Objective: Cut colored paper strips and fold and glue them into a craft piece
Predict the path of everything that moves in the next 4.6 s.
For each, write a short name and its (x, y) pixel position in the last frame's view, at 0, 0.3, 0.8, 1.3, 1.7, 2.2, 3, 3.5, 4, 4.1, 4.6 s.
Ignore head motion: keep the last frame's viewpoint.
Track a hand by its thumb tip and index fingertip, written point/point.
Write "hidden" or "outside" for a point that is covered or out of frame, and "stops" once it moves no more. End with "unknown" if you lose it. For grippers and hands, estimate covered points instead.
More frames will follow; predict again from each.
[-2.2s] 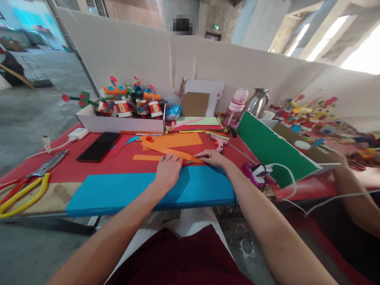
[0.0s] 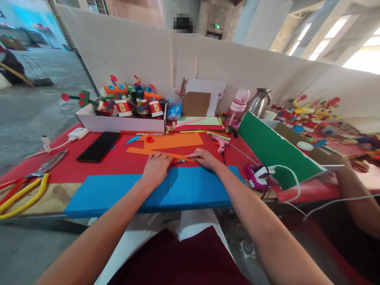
small red-handled scissors: (178, 161) (178, 162) (179, 162) (180, 163) (181, 168) (128, 161) (158, 130) (168, 137) (165, 135) (164, 133) (135, 125)
left hand: (164, 163)/(171, 160) (165, 164)/(171, 162) (167, 165)/(172, 163) (170, 163)/(174, 163) (168, 167)/(174, 164) (111, 164)/(120, 158) (149, 134)/(154, 127) (157, 141)/(164, 135) (156, 138)/(161, 134) (154, 137)/(160, 132) (117, 130)/(127, 123)
right hand: (191, 158)/(184, 157) (191, 158)/(184, 157) (191, 158)/(185, 157) (194, 159)/(186, 158) (194, 158)/(186, 158) (179, 150)/(175, 149) (174, 150)/(177, 149) (175, 145)/(178, 147) (153, 158)/(154, 162) (145, 171)/(147, 174) (94, 238)/(97, 238)

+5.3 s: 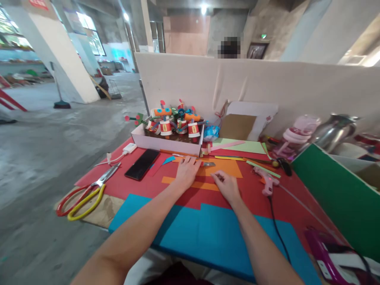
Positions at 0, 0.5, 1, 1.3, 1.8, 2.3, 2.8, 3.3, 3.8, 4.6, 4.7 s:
small red-handled scissors: (201, 164) (193, 164) (193, 164) (193, 164) (193, 164) (193, 164) (193, 164) (193, 164) (193, 164) (193, 164) (199, 165)
orange paper strip: (197, 184) (197, 182) (200, 179) (204, 182) (203, 183) (203, 182) (203, 184) (211, 184) (211, 182) (206, 184) (201, 182)
orange paper strip: hidden hidden hidden hidden hidden hidden hidden (223, 167) (221, 167) (234, 171) (234, 171)
left hand: (194, 167)/(200, 162) (193, 186)/(196, 181) (197, 178)/(197, 179) (203, 186)/(202, 183) (196, 183)/(198, 184) (197, 182)/(198, 184) (199, 179)/(198, 182) (206, 184)/(209, 183) (201, 182)/(206, 185) (205, 182)/(204, 183) (196, 171)/(198, 171)
right hand: (210, 173)/(213, 180) (207, 177)/(208, 184) (204, 182)/(203, 177) (205, 187)/(205, 181) (205, 190)/(206, 182) (205, 187)/(206, 181) (206, 182)/(205, 180) (234, 169)/(228, 168) (231, 169)/(220, 162) (206, 178)/(201, 173) (208, 175)/(205, 170)

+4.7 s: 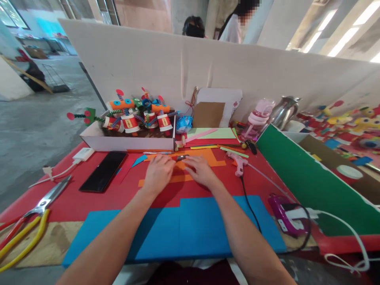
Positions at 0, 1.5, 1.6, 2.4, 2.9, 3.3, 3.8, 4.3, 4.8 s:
orange paper strip: (179, 179) (179, 179) (179, 179) (186, 176) stops
left hand: (172, 167)/(174, 166) (163, 161)/(165, 158) (162, 159)/(164, 158) (180, 177)/(179, 180) (180, 180)/(182, 183) (178, 176)/(177, 181) (179, 181)/(179, 186) (178, 179)/(178, 184) (180, 183)/(178, 187)
right hand: (186, 168)/(182, 164) (181, 174)/(178, 169) (183, 171)/(180, 169) (188, 178)/(189, 178) (189, 181)/(189, 180) (191, 176)/(193, 179) (189, 183)/(190, 184) (189, 179)/(193, 183) (189, 182)/(193, 185)

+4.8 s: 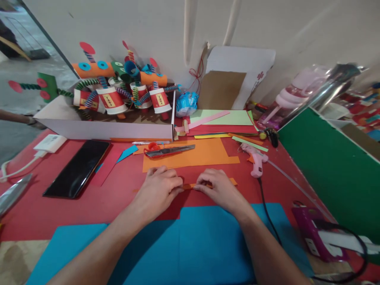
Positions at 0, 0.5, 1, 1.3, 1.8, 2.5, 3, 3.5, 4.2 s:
orange paper strip: (188, 186) (187, 186) (187, 186) (187, 186) (186, 186) (186, 185) (186, 185) (195, 186) (196, 185)
left hand: (182, 187)/(179, 191) (177, 183)/(175, 190) (176, 182)/(174, 188) (177, 182)/(175, 187) (179, 183)/(175, 189) (179, 181)/(175, 187) (177, 180)/(180, 183) (181, 186)/(191, 190) (183, 193)/(196, 190)
right hand: (192, 186)/(198, 189) (194, 183)/(199, 188) (194, 182)/(200, 187) (195, 182)/(200, 187) (190, 185)/(194, 188) (192, 183)/(194, 187) (194, 183)/(196, 184) (219, 183)/(222, 187) (221, 183)/(225, 187)

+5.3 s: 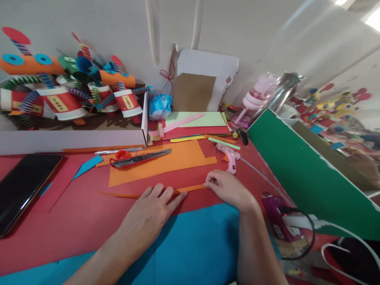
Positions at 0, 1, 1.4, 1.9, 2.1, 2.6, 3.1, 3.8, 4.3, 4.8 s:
orange paper strip: (173, 192) (172, 192) (173, 192) (174, 193) (174, 193) (170, 196) (154, 202) (138, 212) stops
left hand: (167, 205)/(185, 192) (164, 204)/(183, 191) (162, 203)/(184, 190) (166, 204)/(182, 192) (166, 203)/(184, 191) (168, 202)/(182, 191) (135, 201)/(147, 191) (103, 227)/(119, 209) (95, 237)/(109, 226) (98, 223)/(98, 230)
right hand: (205, 183)/(207, 188) (209, 182)/(212, 186) (216, 176)/(218, 180) (175, 234)/(182, 195) (180, 227)/(187, 191) (189, 196)/(194, 169) (162, 176)/(150, 161) (135, 220)/(135, 216) (133, 220)/(138, 218) (135, 209)/(145, 210)

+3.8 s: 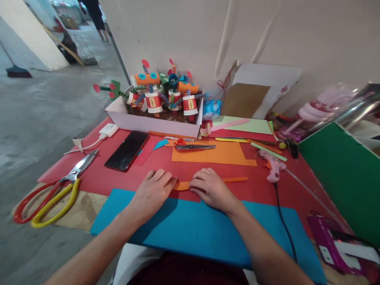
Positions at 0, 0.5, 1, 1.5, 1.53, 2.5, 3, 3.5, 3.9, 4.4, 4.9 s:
orange paper strip: (190, 184) (190, 185) (190, 184) (190, 184) (190, 184) (190, 184) (189, 184) (190, 185) (189, 185) (189, 184) (198, 183)
left hand: (170, 185)/(177, 179) (166, 189)/(171, 187) (167, 182)/(164, 187) (167, 182)/(161, 188) (167, 182)/(161, 187) (165, 183)/(161, 188) (163, 183)/(162, 189) (166, 183)/(160, 191) (166, 183)/(161, 191) (164, 184)/(159, 191) (178, 195)/(190, 185)
right hand: (190, 188)/(188, 187) (188, 187)/(189, 189) (188, 182)/(193, 186) (189, 179)/(194, 184) (189, 179)/(194, 184) (190, 181)/(195, 184) stops

